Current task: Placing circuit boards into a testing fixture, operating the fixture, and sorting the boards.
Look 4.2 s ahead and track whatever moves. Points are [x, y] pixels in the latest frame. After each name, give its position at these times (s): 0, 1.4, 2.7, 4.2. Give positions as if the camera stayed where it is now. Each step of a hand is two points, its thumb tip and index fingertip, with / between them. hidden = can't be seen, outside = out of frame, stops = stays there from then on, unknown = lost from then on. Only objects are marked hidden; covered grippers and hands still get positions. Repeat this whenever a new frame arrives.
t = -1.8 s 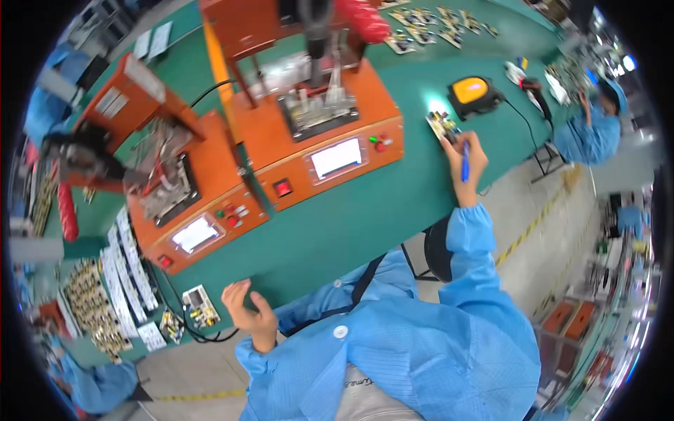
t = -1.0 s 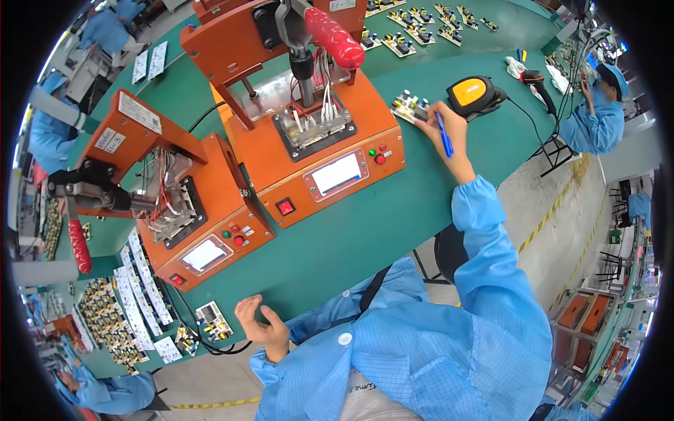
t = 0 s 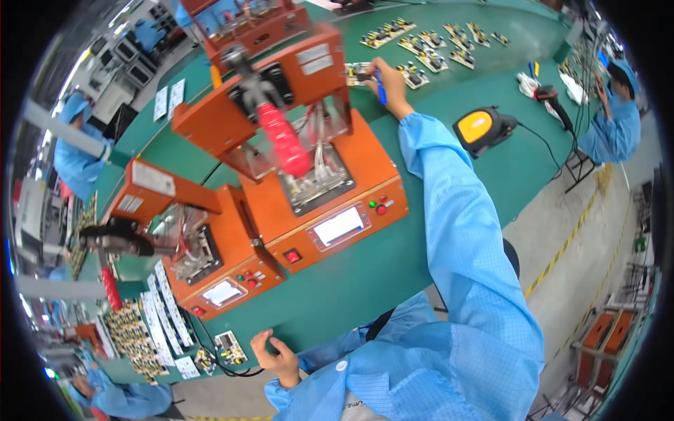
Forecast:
blue marker pen: [380, 85] [502, 102] [446, 269] hidden
long circuit board strip: hidden [141, 203] [148, 196] [125, 215]
left hand: [272, 339]/[267, 333] [161, 225]/[156, 230] [170, 211]/[158, 218] [144, 221]/[127, 226]
right hand: [365, 81]/[371, 71] [455, 79]/[445, 74] [434, 251]/[437, 241] [442, 242]/[448, 238]

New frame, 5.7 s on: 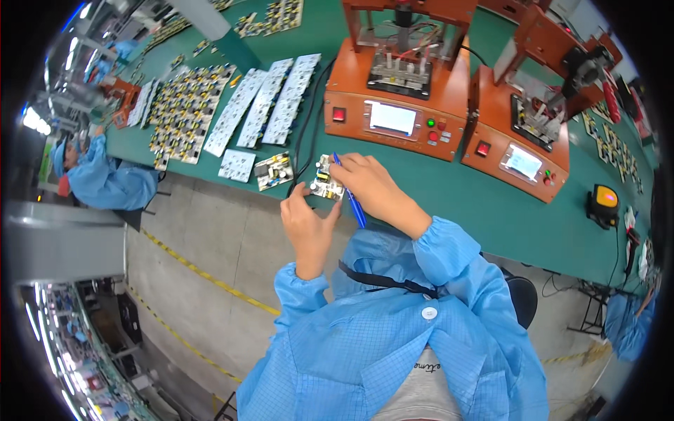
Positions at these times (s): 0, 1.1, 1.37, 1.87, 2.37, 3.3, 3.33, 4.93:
blue marker pen: [351, 194] [560, 159] [563, 158] [566, 124] [542, 218] [563, 153] [563, 154] [445, 98]
small circuit board: [330, 178] [453, 191] [453, 191] [453, 191] [453, 191] [531, 124] stops
small circuit board: [534, 126] [538, 128] [540, 124] [575, 110] [579, 120] stops
right hand: [350, 183]/[339, 172] [540, 139]/[560, 145] [539, 134]/[563, 142] [571, 118]/[575, 107] [519, 200]/[539, 202] [542, 134]/[564, 137] [541, 134]/[563, 136] [416, 84]/[448, 78]

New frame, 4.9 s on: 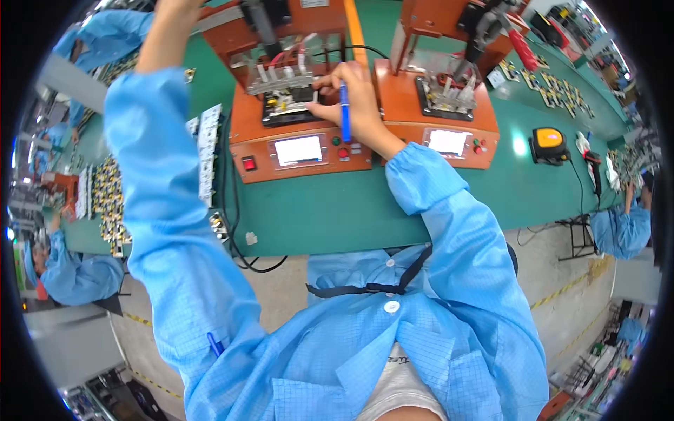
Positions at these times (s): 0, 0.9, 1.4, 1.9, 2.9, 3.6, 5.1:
blue marker pen: [344, 108] hidden hidden [483, 213] [391, 154] [409, 143] [531, 109]
small circuit board: [218, 226] [218, 226] [216, 235] [262, 225] [320, 130] [288, 109] [288, 109]
small circuit board: [174, 239] [174, 239] [174, 239] [174, 239] [174, 239] hidden [380, 197]
small circuit board: [291, 103] [505, 83] [505, 80] stops
left hand: outside [204, 250]/[191, 245] [203, 250]/[198, 234] [259, 239]/[244, 229] [203, 202]/[203, 187] outside [386, 220]/[360, 175]
right hand: [313, 105]/[341, 88] [504, 61]/[505, 57] [497, 70]/[493, 66] [467, 170]/[466, 163] [343, 153]/[374, 136] [367, 124]/[390, 129] [528, 77]/[540, 95]

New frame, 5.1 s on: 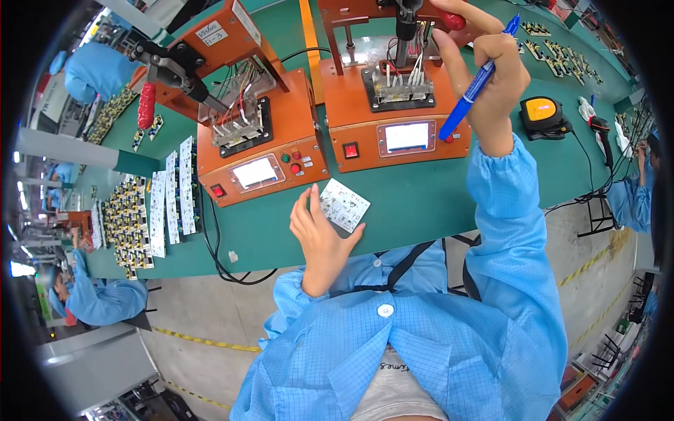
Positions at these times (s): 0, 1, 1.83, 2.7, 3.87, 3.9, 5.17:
blue marker pen: [477, 82] [477, 96] [480, 97] hidden [496, 217] [490, 222] [523, 159]
small circuit board: [401, 94] [401, 94] [401, 94] [401, 94] [486, 171] stops
small circuit board: [343, 205] [341, 210] [342, 210] [345, 205] [364, 202] [365, 203] [398, 89]
red-handled fixture lever: [451, 20] [437, 4] [433, 3] outside hidden hidden hidden
left hand: [359, 226]/[317, 187] [355, 231]/[306, 201] [354, 231]/[309, 200] [357, 229]/[312, 195] [372, 225]/[337, 176] [371, 226]/[337, 178] unknown
right hand: [459, 38]/[490, 59] [434, 40]/[480, 67] [446, 39]/[486, 69] unknown

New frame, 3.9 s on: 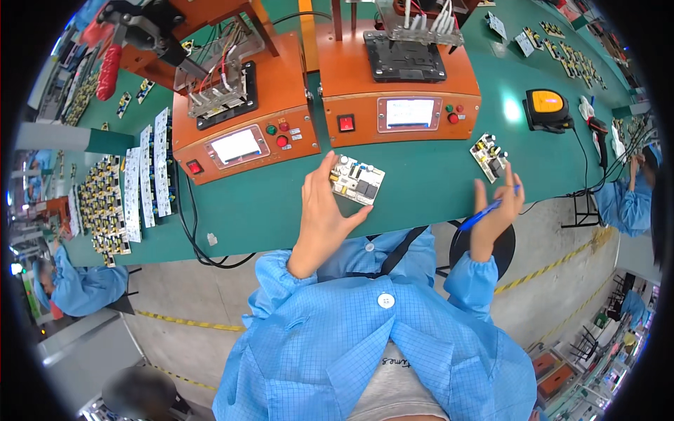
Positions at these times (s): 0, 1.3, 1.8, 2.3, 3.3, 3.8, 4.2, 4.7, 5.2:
blue marker pen: [489, 210] [531, 151] [510, 181] [466, 55] [468, 198] [431, 198] [425, 201] [427, 214] [425, 215]
small circuit board: [490, 158] [490, 158] [496, 138] hidden hidden hidden hidden hidden hidden
small circuit board: [357, 179] [408, 61] stops
two-board circuit panel: hidden hidden hidden hidden [122, 236] [122, 236] [118, 223] [120, 227] [186, 213]
right hand: [478, 183]/[494, 198] [503, 110]/[522, 125] [497, 157]/[517, 166] [455, 30]/[447, 24] [463, 150]/[468, 172] [416, 164]/[415, 163] [414, 166]/[416, 168] [420, 185]/[423, 192] [415, 185]/[422, 196]

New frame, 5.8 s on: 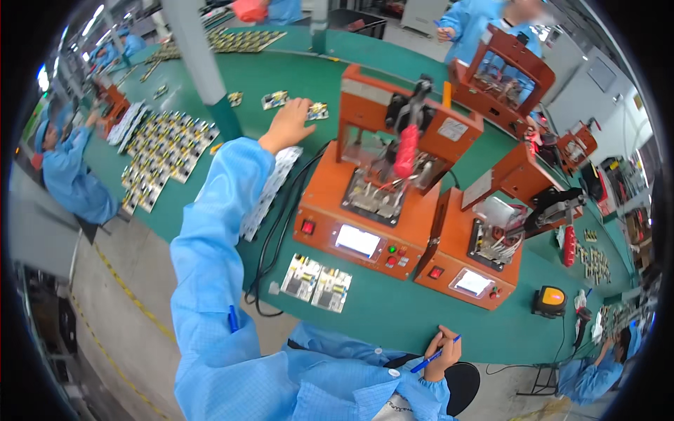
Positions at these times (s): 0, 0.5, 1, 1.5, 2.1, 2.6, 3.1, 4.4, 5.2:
two-board circuit panel: [343, 111] [343, 111] [362, 125] [357, 125] [351, 124] [354, 126] [339, 118] [402, 310] [402, 310]
left hand: [312, 124]/[309, 108] [328, 128]/[334, 121] [360, 134]/[377, 113] [309, 103]/[314, 88] [343, 134]/[356, 119] [346, 136]/[353, 123] [337, 127]/[339, 114] [337, 292]/[332, 276] [256, 224]/[242, 209]

